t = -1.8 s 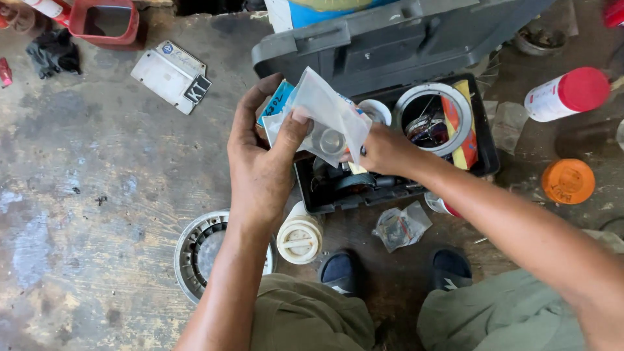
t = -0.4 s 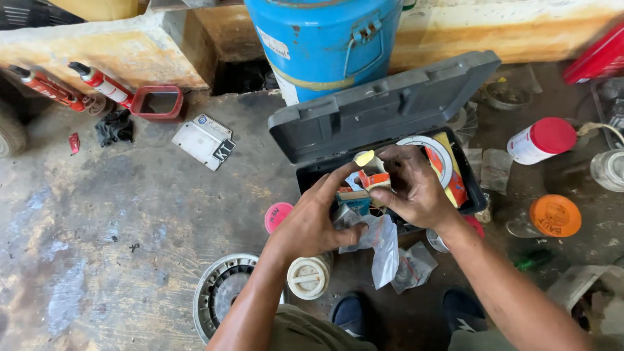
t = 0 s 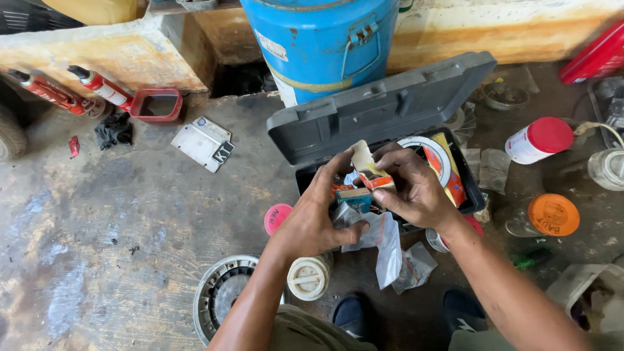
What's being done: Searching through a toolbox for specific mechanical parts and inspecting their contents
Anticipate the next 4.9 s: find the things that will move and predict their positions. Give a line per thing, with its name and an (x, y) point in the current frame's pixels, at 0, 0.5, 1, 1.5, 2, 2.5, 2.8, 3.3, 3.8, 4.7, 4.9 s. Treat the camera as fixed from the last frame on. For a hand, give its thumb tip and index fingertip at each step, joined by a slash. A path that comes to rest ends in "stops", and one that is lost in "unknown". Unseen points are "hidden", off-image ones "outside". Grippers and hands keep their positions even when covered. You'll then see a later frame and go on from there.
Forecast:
bunch of clear zip bags and teal bearing box: (370, 230) (368, 244) (364, 249) (362, 251) (361, 253) (363, 253) (363, 252) (365, 250) (355, 251) (307, 175) (306, 176)
small orange and yellow carton: (372, 174) (378, 164) (388, 177) (391, 181) (387, 186) (387, 187) (385, 185) (384, 182) (374, 186) (357, 190) (353, 204)
left hand: (365, 232)/(350, 148) (367, 250)/(373, 197) (364, 254)/(371, 212) (364, 255)/(371, 215) (362, 254)/(370, 217) (359, 257)/(366, 216) (356, 254)/(364, 216) (355, 251)/(363, 213) (350, 250)/(357, 215) (300, 173)/(282, 150) (298, 173)/(278, 156)
right hand: (376, 198)/(381, 170) (378, 174)/(389, 156) (393, 162)/(401, 138) (398, 164)/(385, 152) (390, 173)/(381, 161) (388, 174)/(379, 165) (387, 174)/(380, 164) (387, 170)/(382, 167) (377, 172)/(376, 168) (358, 188)/(363, 177) (351, 200)/(355, 191)

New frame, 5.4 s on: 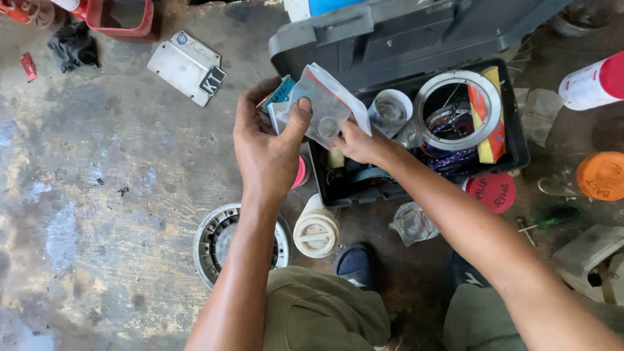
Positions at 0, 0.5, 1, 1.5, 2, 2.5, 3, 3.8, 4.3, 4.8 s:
bunch of clear zip bags and teal bearing box: (317, 105) (310, 101) (320, 107) (324, 111) (334, 110) (342, 117) (348, 117) (346, 112) (345, 113) (341, 113)
large silver metal ring: (457, 110) (457, 110) (457, 110) (457, 110) (457, 110) (457, 110) (440, 113) (360, 157) (350, 164) (353, 161)
white and blue cup: (390, 112) (390, 112) (390, 112) (390, 112) (390, 112) (390, 112) (390, 112) (390, 112) (390, 112) (411, 103)
left hand: (303, 103)/(275, 83) (305, 98)/(277, 75) (310, 110)/(288, 84) (314, 113)/(292, 85) (325, 111)/(301, 85) (330, 116)/(307, 90) (343, 116)/(316, 90) (342, 112)/(312, 87) (338, 113)/(310, 87) (337, 113)/(307, 89)
right hand: (335, 138)/(338, 132) (354, 162)/(351, 145) (360, 163)/(347, 138) (361, 167)/(348, 144) (409, 130)/(402, 124) (488, 89)/(489, 76) (465, 107)/(475, 94) (389, 139)/(390, 129) (375, 157)/(387, 121) (407, 124)/(418, 115)

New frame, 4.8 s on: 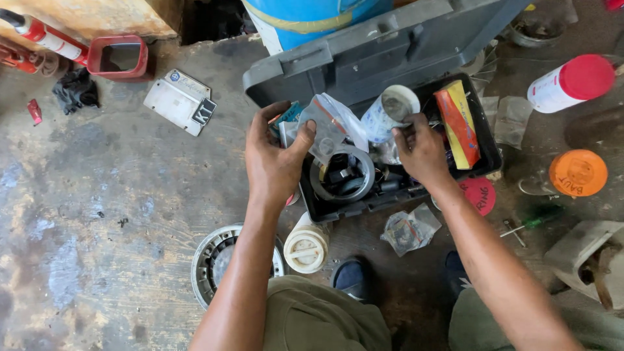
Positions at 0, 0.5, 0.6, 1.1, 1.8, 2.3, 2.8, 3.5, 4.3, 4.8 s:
bunch of clear zip bags and teal bearing box: (322, 127) (322, 126) (321, 126) (325, 127) (346, 136) (360, 146) (373, 144) (364, 153) (324, 192) (334, 189)
white and blue cup: (391, 113) (386, 112) (378, 116) (370, 126) (371, 120) stops
left hand: (317, 127)/(289, 106) (315, 127)/(289, 105) (315, 127)/(289, 106) (310, 127)/(286, 106) (345, 138)/(325, 110) (345, 141)/(342, 118) (357, 162)/(356, 120) (339, 160)/(338, 114) (324, 150)/(320, 118) (341, 143)/(339, 125)
right hand: (393, 133)/(403, 124) (387, 132)/(393, 125) (380, 137)/(386, 128) (375, 142)/(376, 125) (373, 148)/(367, 114) (348, 149)/(345, 132) (379, 140)/(371, 126) (371, 156)/(361, 135) (324, 198)/(333, 183) (490, 85)/(500, 86)

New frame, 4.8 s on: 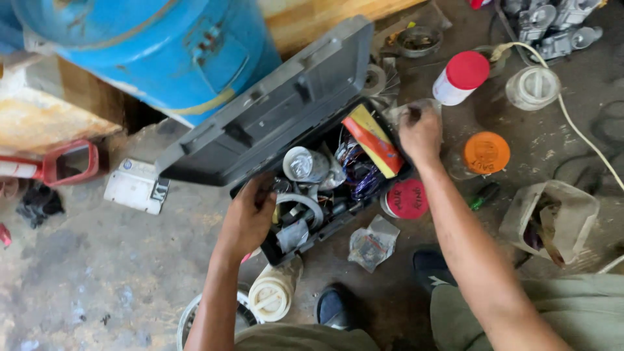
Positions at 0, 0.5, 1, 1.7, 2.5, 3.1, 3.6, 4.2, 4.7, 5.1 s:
white and blue cup: (305, 165) (305, 165) (305, 165) (305, 165) (305, 165) (305, 165) (305, 165) (323, 144) (307, 169) (305, 167)
small clear plastic packet: (426, 110) (426, 110) (327, 148) (323, 173) stops
square metal part with round hole: hidden (414, 161) (414, 161) (410, 156) (407, 151) (307, 188) (275, 219) stops
left hand: (277, 198)/(275, 180) (280, 195)/(277, 178) (275, 187)/(274, 173) (268, 203)/(268, 185) (276, 193)/(278, 175) (263, 192)/(262, 175) (252, 206)/(254, 189) (271, 195)/(273, 176) stops
right hand: (403, 110)/(412, 109) (429, 133)/(435, 130) (336, 164)/(338, 146) (384, 120)/(387, 113) (410, 165)/(408, 143) (321, 199)/(320, 170) (304, 187)/(299, 166) (334, 159)/(344, 143) (322, 179)/(323, 167) (319, 181)/(319, 160)

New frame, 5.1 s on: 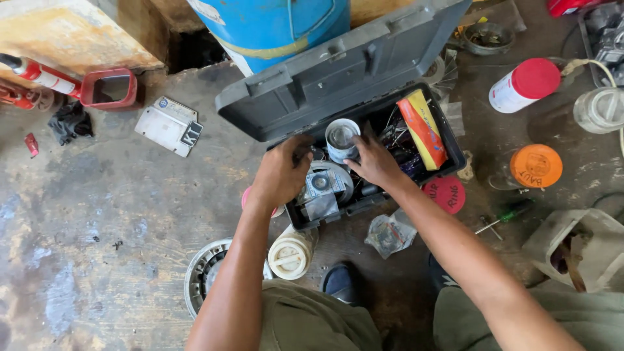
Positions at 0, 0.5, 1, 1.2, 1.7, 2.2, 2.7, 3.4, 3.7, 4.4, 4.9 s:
white and blue cup: (342, 140) (343, 141) (329, 151) (329, 151) (329, 151) (329, 151) (329, 151) (329, 151) (329, 151) (329, 151) hidden
crumpled clear bag of parts: (391, 233) (391, 233) (391, 233) (391, 233) (378, 237) (335, 181) (317, 185) (317, 185) (317, 185) (317, 185) hidden
long orange and yellow box: (422, 130) (422, 130) (422, 130) (422, 130) (422, 130) (422, 130) (422, 130) (412, 123) (408, 122) (391, 172) hidden
gray toolbox lid with yellow handle: (341, 72) (341, 72) (341, 72) (341, 72) (341, 72) (337, 72) (343, 98) (355, 110) (353, 110) (359, 112) (346, 148)
left hand: (309, 159)/(311, 143) (303, 161)/(305, 146) (278, 164)/(278, 143) (291, 158)/(291, 140) (298, 162)/(298, 143) (267, 115)/(237, 80) (272, 149)/(252, 136) (270, 166)/(261, 144) (271, 164)/(261, 142) (276, 169)/(266, 148) (301, 218)/(309, 181)
right hand: (348, 161)/(353, 139) (341, 160)/(355, 122) (385, 97)/(390, 87) (384, 164)/(386, 172) (384, 237)/(374, 216) (339, 178)/(344, 152) (471, 127)/(469, 123) (408, 143)/(429, 123) (418, 138)/(428, 122) (407, 173)/(406, 149) (474, 129)/(466, 123)

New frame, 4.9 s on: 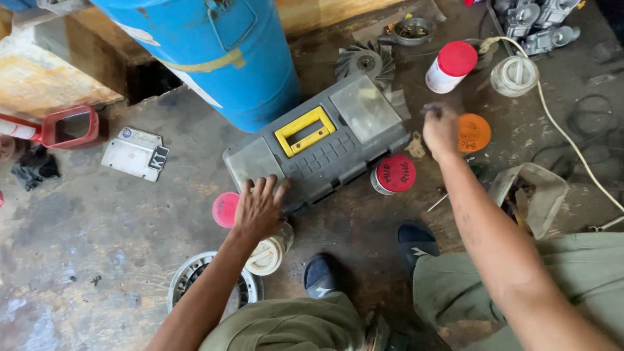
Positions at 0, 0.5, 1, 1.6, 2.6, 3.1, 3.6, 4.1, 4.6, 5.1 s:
gray toolbox lid with yellow handle: (316, 144) (321, 144) (320, 145) (325, 154) stops
small clear zip bag: (398, 104) (398, 104) (398, 104) (398, 104) (398, 104) (382, 113) (379, 112) (400, 95) (391, 109) (385, 118)
left hand: (281, 218)/(285, 181) (302, 204)/(303, 170) (294, 218)/(303, 173) (242, 121)/(332, 83) (332, 203)/(310, 167) (323, 203)/(305, 173) (333, 183)/(314, 185) (353, 131)/(344, 125) (386, 112)/(383, 118) (365, 121)/(367, 131)
right hand: (430, 112)/(423, 108) (388, 133)/(405, 124) (388, 134)/(404, 123) (360, 104)/(362, 89) (425, 99)/(430, 89) (391, 130)/(389, 124) (388, 147)/(386, 118) (412, 96)/(413, 93) (417, 113)/(406, 106) (411, 113)/(410, 116)

